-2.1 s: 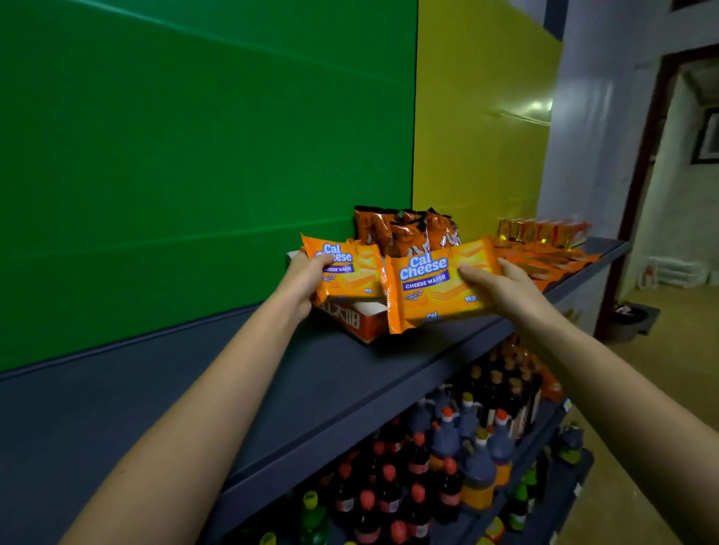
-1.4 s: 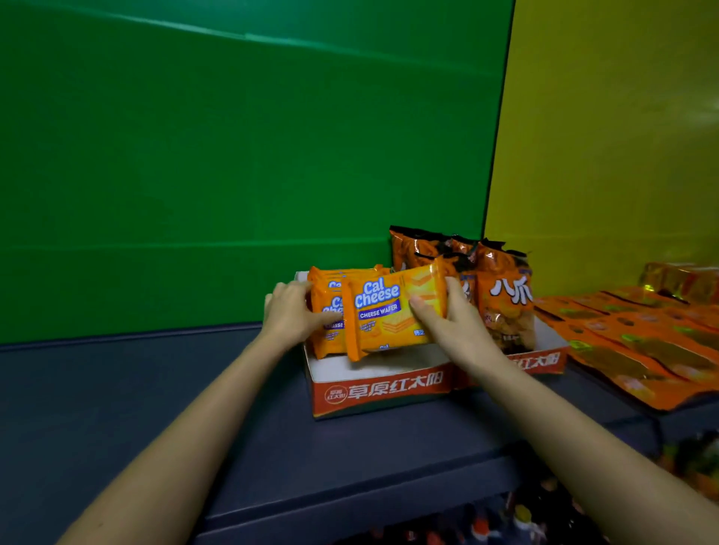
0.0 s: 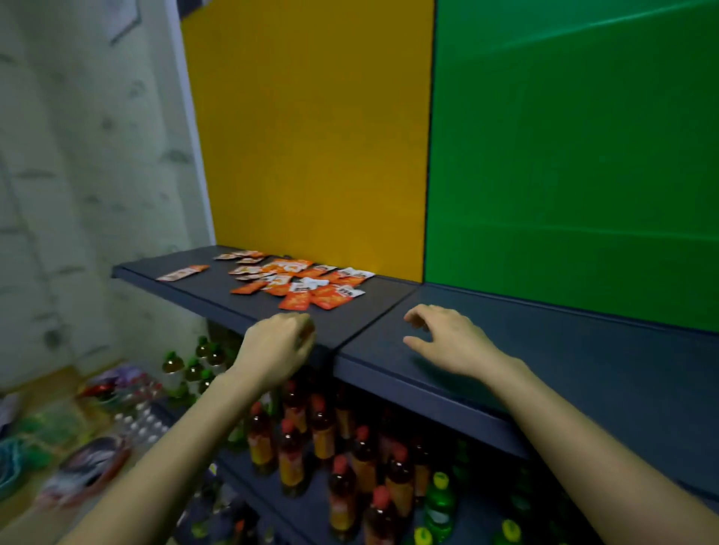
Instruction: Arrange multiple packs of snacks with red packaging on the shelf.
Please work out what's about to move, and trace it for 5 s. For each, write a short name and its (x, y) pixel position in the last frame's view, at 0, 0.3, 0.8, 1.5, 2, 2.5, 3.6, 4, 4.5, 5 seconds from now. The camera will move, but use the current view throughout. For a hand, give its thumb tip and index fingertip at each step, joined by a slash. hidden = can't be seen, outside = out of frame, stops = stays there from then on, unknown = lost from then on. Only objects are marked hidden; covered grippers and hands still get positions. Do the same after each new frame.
red and white snack packet: (335, 297) (335, 297) (335, 297) (349, 296) (345, 283) (336, 276) (314, 275) (361, 316) (593, 438) outside
red and white snack packet: (297, 299) (297, 299) (297, 299) (310, 298) (313, 287) (318, 288) (312, 290) (368, 331) (538, 452) outside
red and white snack packet: hidden hidden hidden (303, 284) (303, 276) (304, 273) (305, 268) (366, 294) (539, 394) outside
red and white snack packet: hidden hidden hidden hidden (285, 295) (295, 299) (291, 305) (354, 340) (502, 452) outside
left hand: (315, 326)/(308, 327) (235, 329)/(230, 328) (265, 298)/(259, 299) (309, 289)/(297, 277) (310, 283)/(312, 271) (309, 280)/(317, 271) (313, 271)/(315, 263) (380, 297)/(380, 289) (568, 422)/(574, 404) outside
right hand: (401, 333)/(403, 314) (314, 326)/(326, 315) (322, 292)/(351, 296) (332, 293)/(365, 284) (344, 280)/(346, 283) (343, 269)/(344, 272) (335, 268)/(333, 272) (387, 305)/(389, 322) (639, 414)/(616, 418) outside

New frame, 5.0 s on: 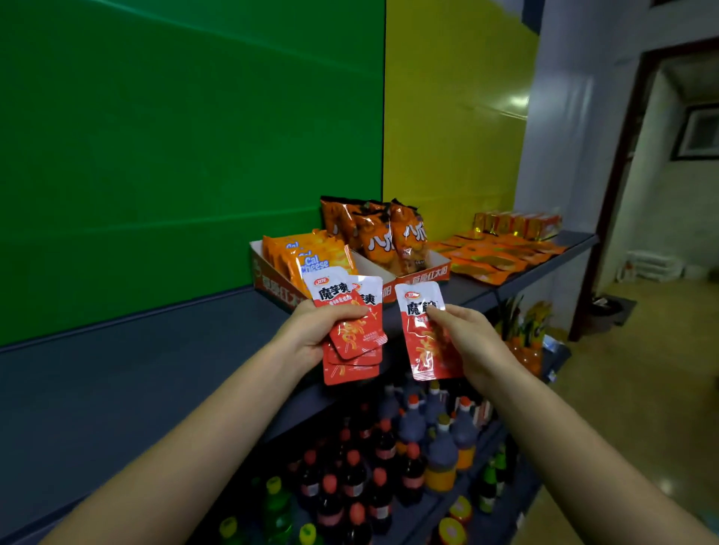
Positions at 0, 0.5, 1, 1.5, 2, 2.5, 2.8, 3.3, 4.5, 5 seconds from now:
red and white snack packet: (427, 330) (360, 265) (215, 297) (173, 322) (176, 314) stops
red and white snack packet: (366, 320) (306, 280) (157, 332) (132, 319) (165, 304) (177, 303) (220, 297) (214, 317) (208, 314) (208, 314)
red and white snack packet: (347, 316) (273, 281) (116, 340) (96, 329) (130, 317) (138, 318) (104, 324) (128, 323) (232, 301) (238, 310)
red and white snack packet: (349, 369) (302, 316) (159, 365) (118, 350) (157, 341) (165, 339) (134, 340) (140, 339) (145, 327) (178, 349)
left hand: (370, 313)/(364, 298) (306, 275)/(301, 264) (161, 332)/(155, 326) (133, 318)/(126, 311) (164, 302)/(162, 293) (171, 302)/(170, 291) (140, 305)/(133, 301) (161, 305)/(153, 296) (141, 310)/(144, 309) (178, 329)/(162, 329)
right hand: (422, 306)/(412, 314) (354, 247)/(345, 252) (216, 284)/(214, 280) (177, 308)/(186, 306) (170, 288)/(176, 293) (178, 279)/(186, 289) (228, 271)/(226, 283) (225, 289)/(234, 297) (242, 278)/(247, 290) (265, 299)/(264, 292)

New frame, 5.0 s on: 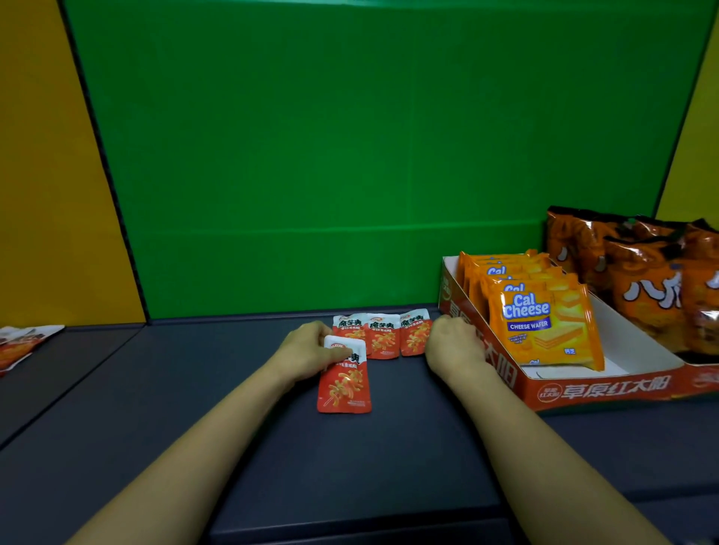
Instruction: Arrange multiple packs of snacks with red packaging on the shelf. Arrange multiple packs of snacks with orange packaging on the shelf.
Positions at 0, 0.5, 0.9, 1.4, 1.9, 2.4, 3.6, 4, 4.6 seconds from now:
red and white snack packet: hidden hidden hidden (8, 350) (8, 350) (8, 350) (3, 341) (6, 333) outside
left hand: (351, 346)/(338, 340) (350, 348)/(331, 336) (272, 323)/(269, 319) outside outside outside outside outside outside
right hand: (448, 335)/(448, 323) (443, 342)/(445, 319) (353, 322)/(347, 315) (79, 429)/(81, 411) outside outside (3, 344)/(12, 345) (20, 316)/(10, 332) outside/(29, 366)

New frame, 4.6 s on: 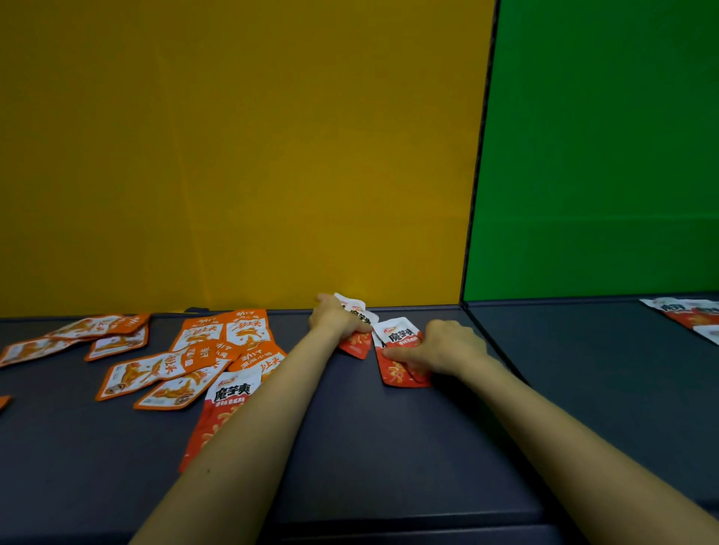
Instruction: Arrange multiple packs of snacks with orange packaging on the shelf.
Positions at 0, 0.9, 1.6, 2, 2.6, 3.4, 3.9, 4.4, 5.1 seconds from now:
red and white snack packet: (402, 344) (492, 326) outside outside outside outside stops
red and white snack packet: (402, 372) (467, 359) outside outside outside outside outside outside outside
red and white snack packet: (355, 320) (412, 328) (708, 382) outside outside outside outside outside outside
red and white snack packet: (356, 343) (413, 367) outside outside outside outside outside outside outside
left hand: (374, 326)/(332, 308) (426, 315)/(428, 322) outside outside outside outside outside outside outside
right hand: (382, 347)/(427, 341) (460, 328)/(466, 325) outside outside outside outside outside outside outside

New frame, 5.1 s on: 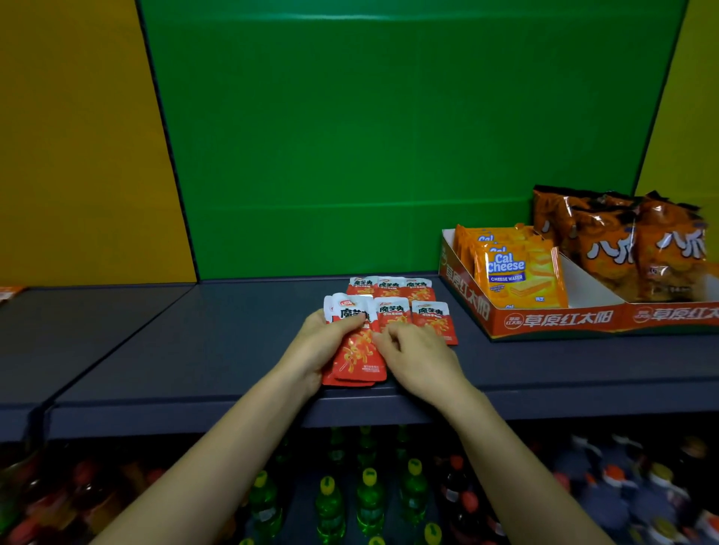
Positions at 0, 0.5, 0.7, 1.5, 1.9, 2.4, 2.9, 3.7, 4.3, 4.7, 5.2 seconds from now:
red and white snack packet: (357, 339) (396, 350) stops
red and white snack packet: (335, 365) (350, 351) (349, 354) (355, 347) stops
left hand: (366, 313)/(369, 314) (344, 324)/(329, 328) (340, 323)/(318, 324) (299, 306)/(290, 299) (83, 349)/(87, 348) outside outside outside outside outside outside
right hand: (370, 325)/(388, 355) (415, 331)/(425, 358) (416, 333)/(428, 356) (368, 302)/(368, 309) (156, 337)/(150, 334) outside outside outside outside outside outside

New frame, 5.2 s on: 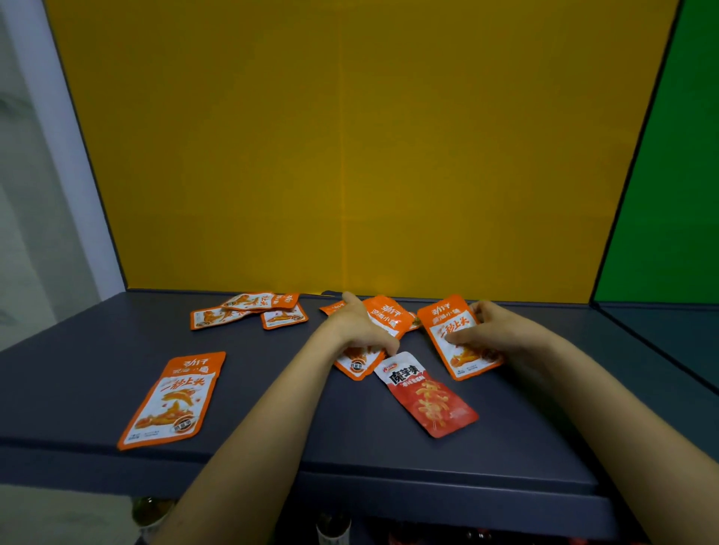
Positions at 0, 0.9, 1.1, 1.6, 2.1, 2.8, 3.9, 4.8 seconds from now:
orange and white snack packet: (458, 337) (404, 312) (405, 311) (432, 299) (590, 328) outside (708, 323) (718, 328)
orange and white snack packet: (388, 315) (383, 320) (384, 317) (401, 298) (543, 319) outside outside outside
bunch of orange and white snack packets: (371, 337) (357, 318) (356, 318) (359, 301) (449, 294) (681, 329) (637, 319) (646, 318)
left hand: (394, 344)/(346, 301) (362, 300)/(329, 299) (367, 306)/(333, 300) (364, 286)/(353, 286) (465, 275)/(460, 286) (704, 313)/(699, 320) (652, 302)/(647, 305) (664, 300)/(655, 306)
right hand: (445, 339)/(458, 323) (391, 312)/(403, 309) (394, 316)/(404, 308) (423, 297)/(431, 288) (568, 321)/(576, 309) outside (697, 319)/(694, 309) (718, 321)/outside

